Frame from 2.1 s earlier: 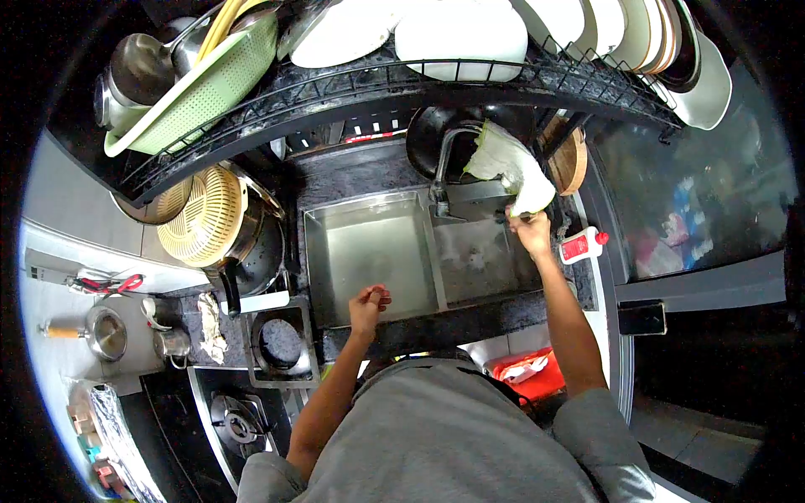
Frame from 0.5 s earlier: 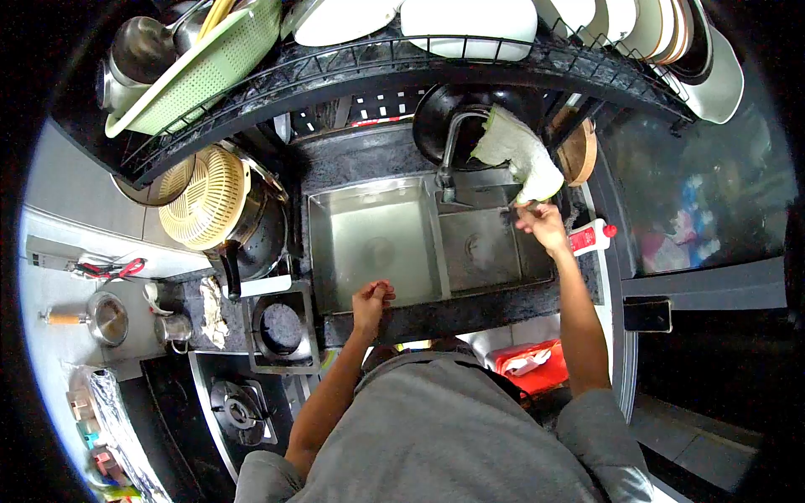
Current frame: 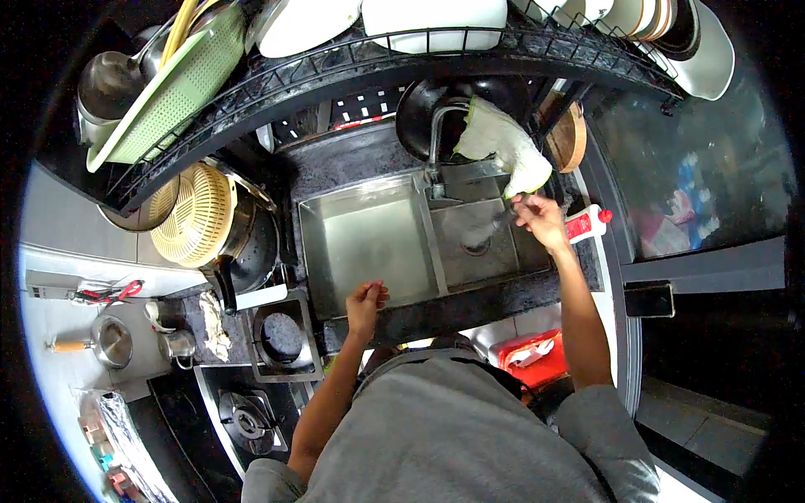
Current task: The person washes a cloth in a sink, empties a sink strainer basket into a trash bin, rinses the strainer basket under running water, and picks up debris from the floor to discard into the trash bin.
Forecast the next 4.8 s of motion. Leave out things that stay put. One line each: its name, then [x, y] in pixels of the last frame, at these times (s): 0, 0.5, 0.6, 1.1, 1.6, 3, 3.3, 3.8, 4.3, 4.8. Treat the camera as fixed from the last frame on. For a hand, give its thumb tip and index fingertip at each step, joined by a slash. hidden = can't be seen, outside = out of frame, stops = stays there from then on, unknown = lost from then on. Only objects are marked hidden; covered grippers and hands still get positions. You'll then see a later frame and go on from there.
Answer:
flexible faucet spray head: [516, 211] [524, 216] [527, 201] [524, 197] [524, 198] [503, 188] [506, 221] [533, 188] [534, 209] [516, 219]
right hand: [517, 208]/[515, 205] [526, 208]/[523, 199] [527, 201]/[526, 192] [518, 194]/[522, 188] [517, 196]/[522, 197] [504, 189]/[504, 188] [505, 212]/[503, 211] [525, 184]/[532, 189] [525, 207]/[528, 204] [514, 210]/[510, 209]

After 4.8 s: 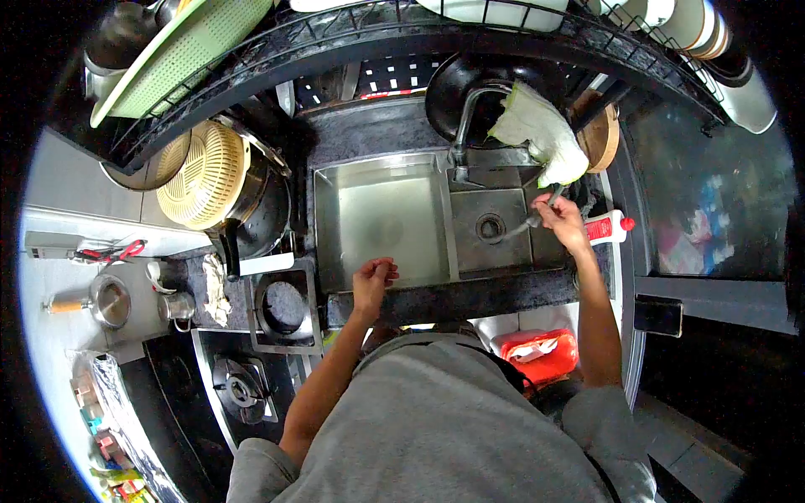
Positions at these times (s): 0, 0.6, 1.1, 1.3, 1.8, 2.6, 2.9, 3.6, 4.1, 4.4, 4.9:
flexible faucet spray head: [540, 214] [545, 197] [556, 188] [531, 177] [558, 213] [528, 214] [543, 204] stops
left hand: [385, 262]/[392, 261] [384, 263]/[390, 262] [384, 264]/[391, 264] [385, 263]/[389, 263] [389, 264]/[393, 264] [387, 268]/[393, 267] [411, 276]/[415, 276] [514, 217]/[513, 224] [513, 194]/[510, 201] [507, 194]/[505, 201] [494, 203]/[501, 209]
right hand: [539, 205]/[536, 203] [544, 193]/[547, 188] [552, 180]/[561, 187] [533, 178]/[535, 180] [547, 212]/[547, 208] [529, 204]/[525, 198] [539, 214]/[535, 207] [524, 196]/[518, 194] [550, 209]/[530, 188] [526, 210]/[504, 195] [499, 214]/[499, 213]

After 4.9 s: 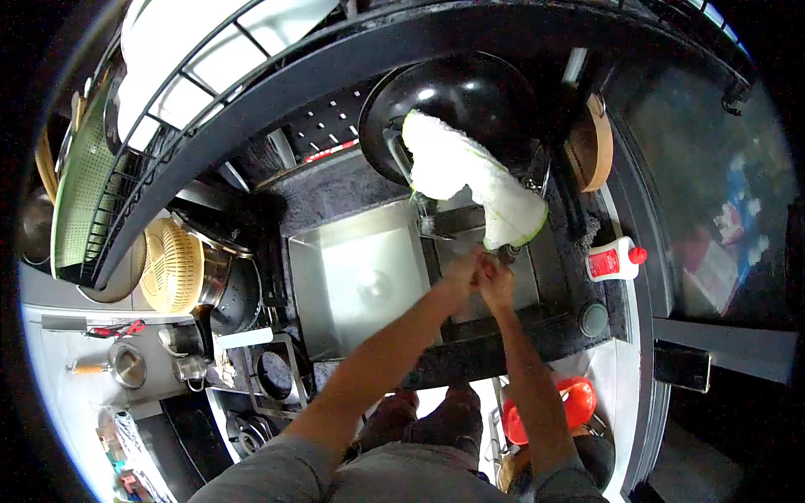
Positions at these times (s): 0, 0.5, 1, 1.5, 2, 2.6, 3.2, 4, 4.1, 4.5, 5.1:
metal sink strainer basket: [485, 273] [485, 273] [486, 273] [484, 271] [493, 278] [491, 300] [488, 304] [523, 342] [541, 378] [531, 430] [535, 421]
left hand: [475, 250]/[485, 255] [433, 225]/[449, 225] [375, 346]/[391, 339] [378, 344]/[391, 336] [373, 354]/[389, 346] [346, 368]/[364, 356] [335, 367]/[357, 358] [351, 366]/[368, 357] [352, 365]/[370, 358] [360, 371]/[378, 365] [373, 373]/[389, 365]
right hand: [476, 267]/[479, 263] [491, 288]/[486, 285] [478, 286]/[479, 284] [478, 272]/[485, 267] [480, 281]/[487, 271] [477, 308]/[486, 304] [471, 309]/[506, 289] [505, 344]/[548, 334] [520, 376]/[563, 369] [532, 415]/[555, 416] [534, 411]/[555, 408]

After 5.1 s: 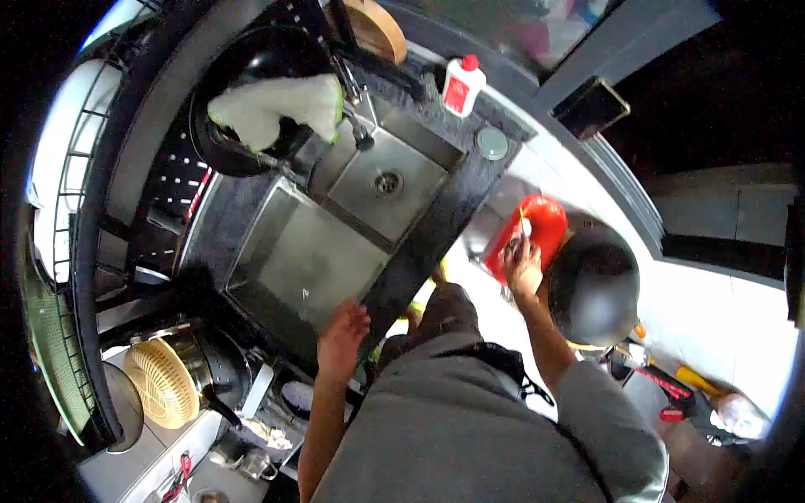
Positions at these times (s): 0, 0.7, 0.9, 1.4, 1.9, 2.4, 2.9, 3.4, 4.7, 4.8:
metal sink strainer basket: [516, 253] [517, 257] [519, 260] [432, 255] [303, 308] [301, 311] [336, 263] [547, 179] [334, 273] [329, 277]
left hand: [343, 315]/[353, 301] [341, 309]/[352, 292] [342, 309]/[351, 293] [366, 299]/[365, 279] [302, 353]/[293, 346] [302, 326]/[298, 324] [305, 313]/[297, 312] [526, 254]/[525, 248] [336, 370]/[341, 365] [338, 366]/[343, 362]
right hand: [511, 249]/[526, 234] [512, 252]/[531, 249] [530, 251]/[525, 249] [439, 231]/[403, 238] [293, 289]/[271, 297] [287, 306]/[269, 303] [337, 244]/[311, 248] [579, 155]/[543, 138] [332, 283]/[331, 272] [327, 278]/[325, 264]

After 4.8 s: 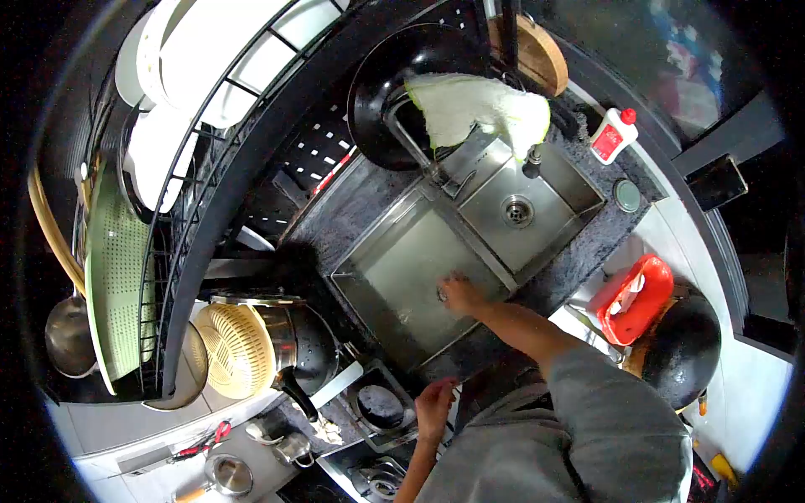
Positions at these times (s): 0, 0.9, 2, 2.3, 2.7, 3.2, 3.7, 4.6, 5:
metal sink strainer basket: [445, 292] [515, 212] [501, 206] [513, 207] [518, 212] stops
left hand: [447, 384]/[452, 380] [481, 351]/[485, 350] [505, 341]/[504, 345] [504, 337]/[504, 335] [511, 332]/[511, 333] [498, 335]/[501, 330] [448, 324]/[434, 310] [443, 282]/[425, 274] [434, 283]/[423, 272]
right hand: [445, 293]/[446, 278] [504, 234]/[516, 206] [499, 199]/[501, 199] [494, 212]/[494, 210] [636, 232]/[628, 235] [625, 302]/[638, 292] [525, 289]/[520, 278] [446, 289]/[443, 284] [450, 287]/[450, 280]

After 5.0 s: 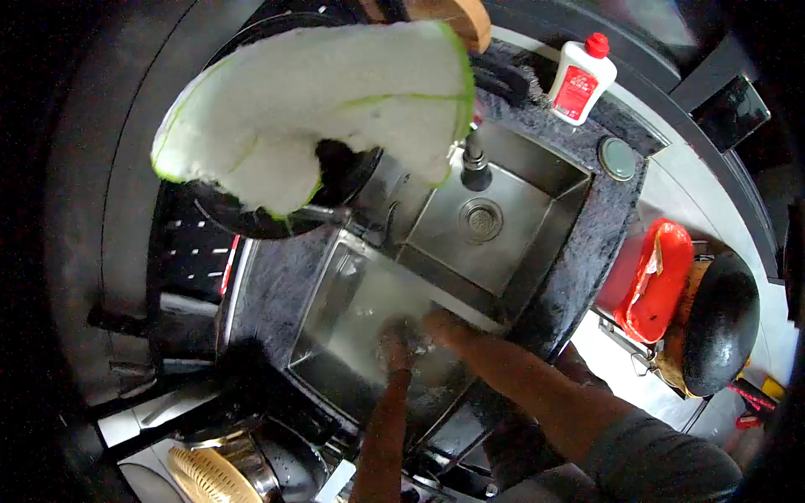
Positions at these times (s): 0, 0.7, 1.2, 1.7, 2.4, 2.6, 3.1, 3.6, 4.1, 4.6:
round metal drain cover: [400, 331] [357, 340] [289, 289] stops
left hand: [408, 335]/[392, 324] [336, 360]/[347, 351] [335, 318]/[348, 315] [443, 264]/[447, 248] [454, 165]/[449, 171] [464, 172]/[458, 175] [437, 210]/[442, 208] [418, 241]/[423, 232] [455, 425]/[435, 405] [375, 487]/[375, 445]
right hand: [430, 330]/[427, 322] [439, 357]/[421, 334] [440, 314]/[414, 293] [438, 222]/[427, 202] [487, 133]/[449, 143] [494, 158]/[457, 154] [479, 202]/[471, 195] [605, 178]/[583, 155] [545, 283]/[519, 267] [517, 372]/[486, 358]

